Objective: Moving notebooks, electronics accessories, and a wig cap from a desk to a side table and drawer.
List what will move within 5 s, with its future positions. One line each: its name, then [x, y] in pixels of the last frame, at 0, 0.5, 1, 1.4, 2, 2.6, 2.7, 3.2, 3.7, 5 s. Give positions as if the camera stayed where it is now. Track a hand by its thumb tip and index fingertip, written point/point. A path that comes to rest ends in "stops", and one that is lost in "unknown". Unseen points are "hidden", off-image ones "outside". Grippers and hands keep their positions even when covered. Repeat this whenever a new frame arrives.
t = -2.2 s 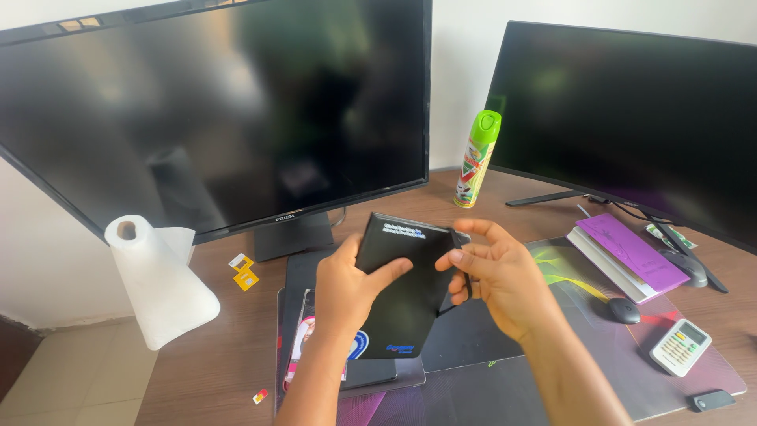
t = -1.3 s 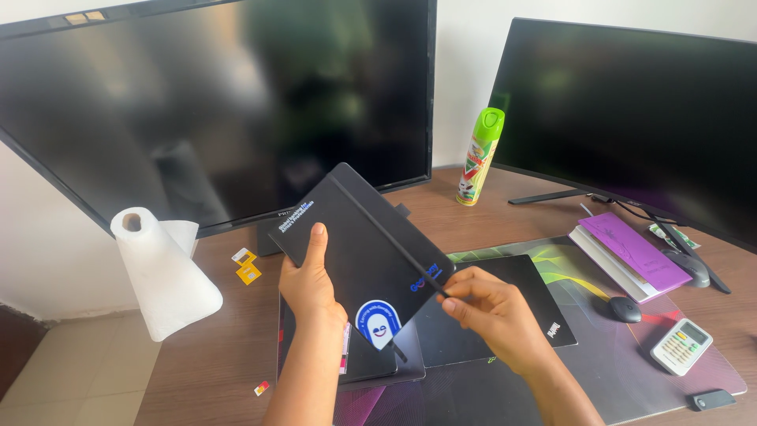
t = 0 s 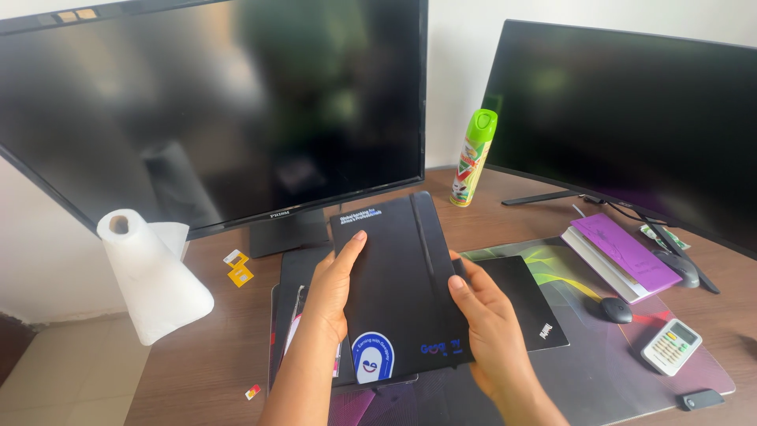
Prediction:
black notebook with blue sticker: [400, 290] [290, 355] [207, 414] [158, 425] stops
thick purple book: [622, 254] [622, 254] [622, 254] [622, 254] [622, 254] [622, 254] [622, 254] [609, 248] [618, 237] [242, 416]
left hand: [359, 236]/[372, 243] [253, 322]/[255, 320] [180, 397]/[173, 396] [302, 295]/[311, 284] [434, 240]/[462, 256] [444, 250]/[454, 265] [447, 248]/[457, 263] [429, 260]/[437, 273] [418, 263]/[426, 276] [252, 309]/[272, 303]
right hand: [454, 276]/[440, 256] [330, 368]/[324, 346] [299, 398]/[300, 383] [323, 305]/[303, 306] [499, 331]/[514, 297] [616, 279]/[621, 296] [614, 278]/[620, 292] [613, 268]/[620, 284] [633, 253]/[635, 253] [294, 324]/[318, 262]

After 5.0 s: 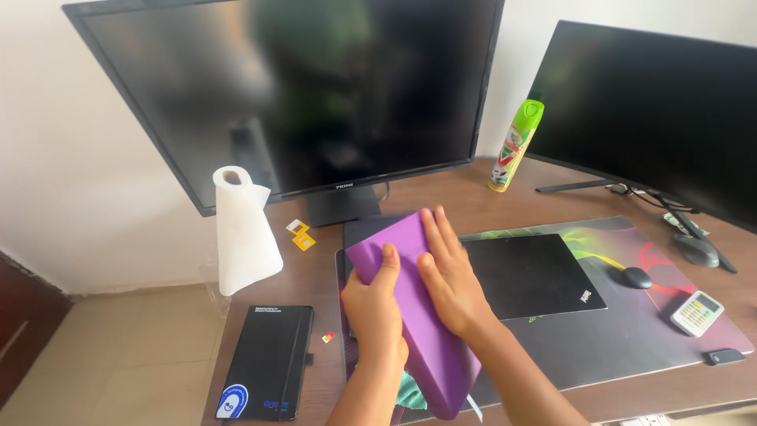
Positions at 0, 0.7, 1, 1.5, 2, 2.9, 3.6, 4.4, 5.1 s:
thick purple book: [416, 310] [416, 221] [402, 245] [401, 258] [183, 353] outside outside outside outside
left hand: [388, 244]/[391, 246] [352, 217]/[368, 226] [365, 237]/[384, 231] [348, 250]/[367, 240] [138, 321]/[175, 291] outside outside outside outside
right hand: [421, 259]/[431, 214] [443, 286]/[448, 235] [439, 335]/[399, 269] [380, 213]/[388, 182] [163, 267]/[172, 214] outside outside outside outside

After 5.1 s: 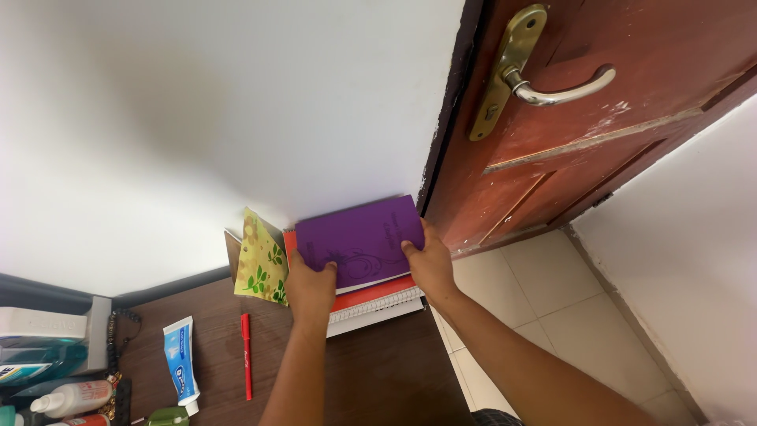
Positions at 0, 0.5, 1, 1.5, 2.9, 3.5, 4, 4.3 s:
left hand: [332, 262]/[298, 251] [325, 256]/[307, 249] [334, 264]/[291, 245] [359, 289]/[335, 247] outside outside outside outside
right hand: [405, 241]/[413, 217] [400, 242]/[416, 215] [391, 246]/[408, 209] [375, 294]/[378, 235] outside outside outside outside

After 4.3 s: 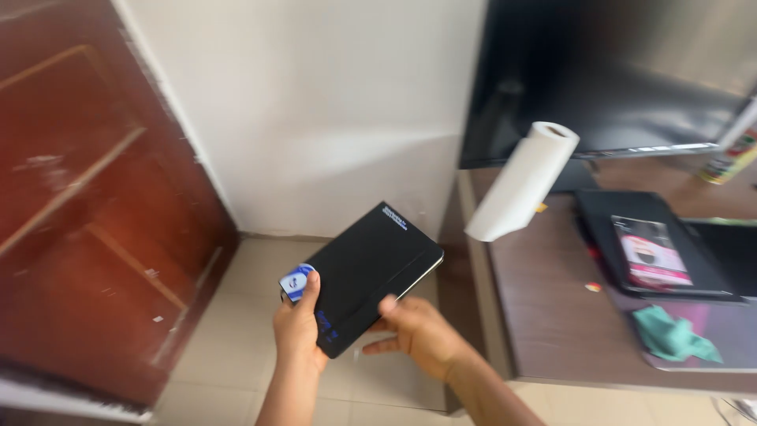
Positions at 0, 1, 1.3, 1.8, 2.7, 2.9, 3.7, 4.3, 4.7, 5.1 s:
black notebook with blue sticker: [362, 277] outside outside outside outside outside hidden hidden hidden hidden
left hand: [309, 273]/[312, 271] outside outside outside outside outside [517, 371]/[510, 345] [726, 289]/[737, 297] [641, 333]/[630, 328] [569, 297]/[553, 290]
right hand: [388, 286]/[366, 283] outside outside outside outside [58, 413]/[53, 385] [635, 379]/[524, 342] [731, 394]/[690, 380] outside [700, 293]/[677, 294]

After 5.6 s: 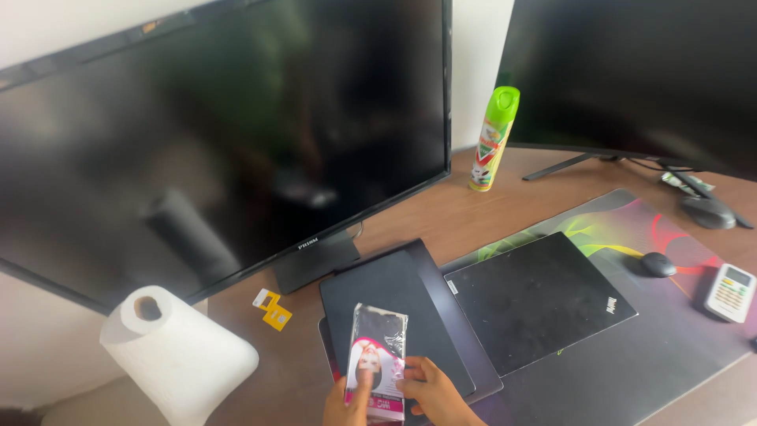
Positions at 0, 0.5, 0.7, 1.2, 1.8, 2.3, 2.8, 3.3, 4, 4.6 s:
pink and black wig cap packet: [376, 362] [433, 389] [438, 397] [417, 392] outside [486, 336] [486, 369] [447, 424] outside hidden
maroon phone case: [389, 420] [389, 420] [389, 420] [389, 420] [387, 391] [386, 370] [399, 361] [403, 397] hidden hidden
left hand: [368, 376]/[350, 377] [387, 390]/[385, 374] [364, 361]/[379, 350] [361, 348]/[363, 335] [390, 359]/[394, 357] [373, 399]/[353, 383] [374, 364]/[376, 352] outside/[410, 367] [332, 421]/[330, 397] outside
right hand: [401, 380]/[406, 363] [470, 346]/[457, 326] [472, 365]/[453, 343] [451, 379]/[440, 361] [440, 378]/[436, 366] [531, 332]/[521, 331] [519, 340]/[506, 332] [468, 356]/[465, 354] [342, 377]/[340, 356] outside

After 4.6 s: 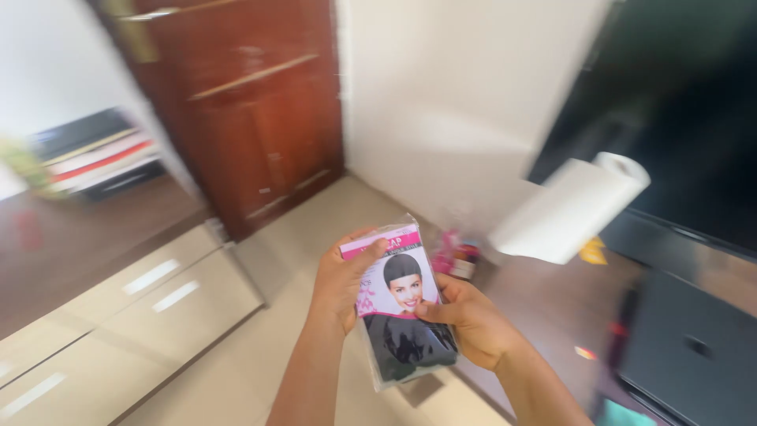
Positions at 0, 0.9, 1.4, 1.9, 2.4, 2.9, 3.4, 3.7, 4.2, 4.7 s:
pink and black wig cap packet: [399, 303] outside outside outside outside outside outside outside outside outside
maroon phone case: hidden hidden hidden hidden hidden [1, 348] [7, 382] [2, 382] outside outside
left hand: [380, 240]/[373, 231] outside outside outside outside outside outside/[9, 363] [9, 393]/[7, 361] [9, 388]/[7, 363] outside
right hand: [416, 307]/[402, 283] [29, 347]/[24, 362] [75, 368]/[96, 371] [41, 369]/[52, 366] [50, 376]/[45, 380] [67, 394]/[72, 396] [60, 378]/[52, 392] [75, 371]/[75, 377] outside [8, 369]/outside

